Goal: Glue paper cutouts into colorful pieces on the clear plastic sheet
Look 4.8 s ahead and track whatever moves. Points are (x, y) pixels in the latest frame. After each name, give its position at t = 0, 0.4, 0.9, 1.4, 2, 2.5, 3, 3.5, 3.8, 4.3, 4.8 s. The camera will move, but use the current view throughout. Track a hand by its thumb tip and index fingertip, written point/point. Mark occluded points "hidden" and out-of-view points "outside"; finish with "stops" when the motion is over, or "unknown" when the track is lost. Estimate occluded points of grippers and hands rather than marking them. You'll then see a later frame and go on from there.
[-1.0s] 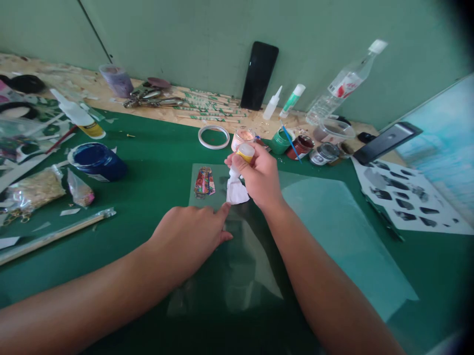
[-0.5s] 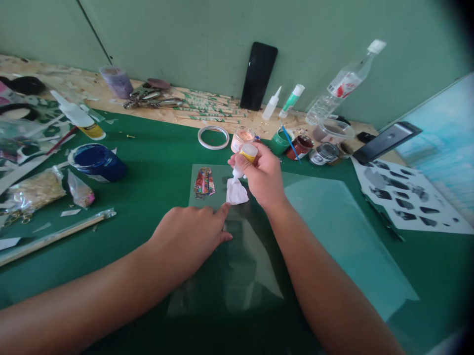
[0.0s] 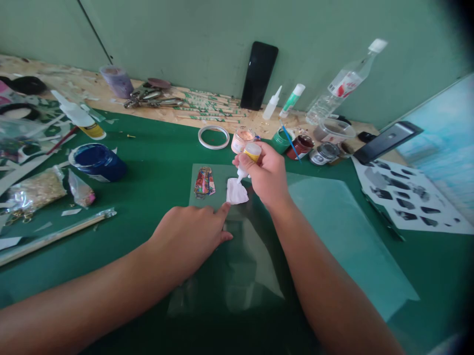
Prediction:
small glue bottle with yellow label: (249, 159) (245, 161) (241, 163) (246, 165) (237, 169) (252, 161) (262, 151) (245, 164) (239, 170) (236, 173) (235, 173)
right hand: (238, 153)/(242, 151) (234, 156)/(239, 153) (229, 160)/(235, 157) (233, 162)/(239, 160) (224, 172)/(230, 167) (247, 154)/(246, 151) (264, 139)/(259, 140) (234, 166)/(240, 156) (226, 179)/(233, 165) (220, 185)/(228, 169) (220, 184)/(229, 169)

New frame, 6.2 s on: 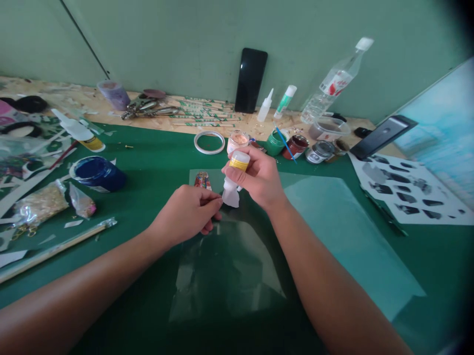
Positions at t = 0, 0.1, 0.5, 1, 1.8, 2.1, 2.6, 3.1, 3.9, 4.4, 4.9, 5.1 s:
small glue bottle with yellow label: (236, 169) (236, 169) (238, 167) (258, 151) (290, 119) (312, 99) (316, 158) stops
colorful paper cutout with white back: (231, 197) (232, 198) (231, 198) (226, 185) (215, 170) (230, 193) (230, 190) (227, 175) (248, 199) (251, 200) stops
left hand: (223, 202)/(225, 210) (223, 202)/(224, 212) (222, 201)/(221, 209) (217, 188)/(216, 200) (208, 179)/(205, 193) (219, 194)/(214, 207) (220, 192)/(214, 207) (213, 182)/(206, 198) (224, 200)/(214, 212) (226, 203)/(217, 216) stops
right hand: (224, 172)/(232, 162) (223, 172)/(231, 162) (226, 168)/(234, 159) (254, 147)/(257, 142) (296, 116)/(288, 125) (316, 92)/(309, 102) (306, 162)/(312, 160) (351, 153)/(363, 159) (271, 194)/(265, 187) (272, 198)/(269, 195) (272, 202)/(269, 200) (270, 202)/(267, 200)

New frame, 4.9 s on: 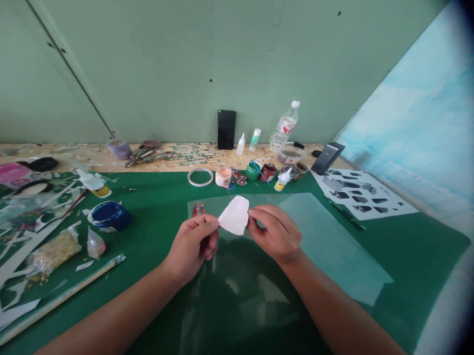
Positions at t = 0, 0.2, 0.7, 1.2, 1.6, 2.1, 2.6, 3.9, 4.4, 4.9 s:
colorful paper cutout with white back: (235, 216) (235, 216) (235, 216) (234, 215) (215, 197) (213, 199) (220, 198) (227, 210) stops
left hand: (220, 222)/(214, 233) (220, 222)/(215, 233) (219, 221)/(214, 233) (219, 221)/(213, 233) (204, 206)/(200, 218) (206, 205)/(206, 214) (209, 199)/(210, 199) (212, 201)/(220, 201) (213, 194)/(220, 200) (213, 193)/(219, 200)
right hand: (252, 216)/(248, 214) (251, 217)/(247, 215) (250, 216)/(246, 215) (249, 215)/(245, 214) (249, 205)/(247, 207) (243, 207)/(241, 209) (249, 200)/(247, 203) (244, 209)/(239, 202) (239, 214)/(236, 208) (236, 215)/(233, 213)

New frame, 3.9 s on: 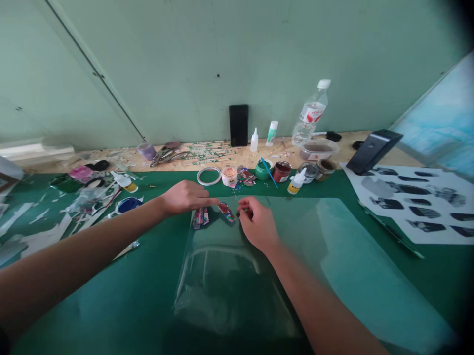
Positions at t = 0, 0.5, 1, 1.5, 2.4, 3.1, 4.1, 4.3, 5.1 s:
left hand: (209, 203)/(219, 202) (210, 196)/(219, 202) (211, 194)/(221, 200) (206, 195)/(213, 192) (222, 218)/(225, 211) (209, 216)/(216, 213) (220, 231)/(227, 222) (220, 231)/(228, 221) (221, 229)/(229, 216)
right hand: (243, 213)/(239, 205) (237, 217)/(234, 211) (233, 218)/(230, 216) (236, 213)/(234, 212) (229, 217)/(221, 210) (238, 211)/(230, 210) (248, 203)/(244, 202) stops

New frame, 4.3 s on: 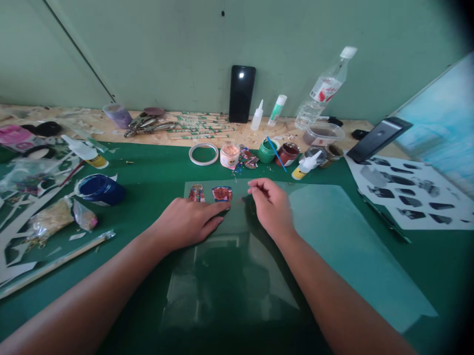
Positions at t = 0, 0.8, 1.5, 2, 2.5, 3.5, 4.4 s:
left hand: (219, 219)/(227, 207) (220, 216)/(228, 201) (217, 222)/(220, 199) (216, 225)/(216, 211) (214, 225)/(211, 221) (213, 204)/(214, 190) (228, 210)/(226, 186)
right hand: (254, 188)/(249, 187) (253, 189)/(247, 187) (242, 196)/(231, 195) (243, 194)/(231, 190) (241, 197)/(228, 191) (254, 184)/(250, 185) (249, 183)/(249, 189)

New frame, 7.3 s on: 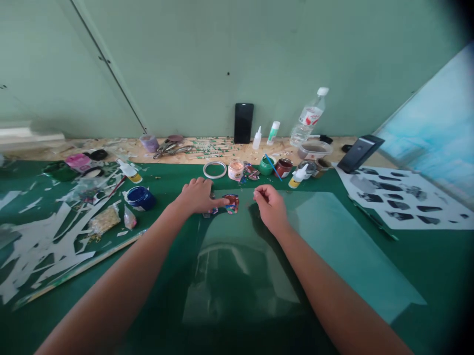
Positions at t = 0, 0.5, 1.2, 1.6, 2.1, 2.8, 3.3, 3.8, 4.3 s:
colorful paper cutout with white back: (231, 204) (235, 202) (257, 230) (255, 225) (250, 216) stops
clear plastic sheet: (240, 253) (244, 256) (249, 266) stops
striped colorful paper cutout with white back: (210, 210) (212, 202) (252, 260) (250, 255) (247, 244) (253, 248) (251, 246) stops
left hand: (230, 200)/(213, 188) (223, 200)/(219, 192) (249, 262)/(256, 269) (243, 257)/(250, 264) (241, 252)/(248, 248) (244, 255)/(252, 252) (242, 253)/(250, 250) (240, 252)/(248, 249) (238, 251)/(247, 248)
right hand: (255, 192)/(255, 193) (268, 187)/(268, 187) (294, 186)/(295, 194) (290, 185)/(295, 202) (269, 188)/(277, 211) (254, 204)/(251, 212) (255, 203)/(256, 214) (256, 202)/(259, 215) (255, 205)/(253, 217)

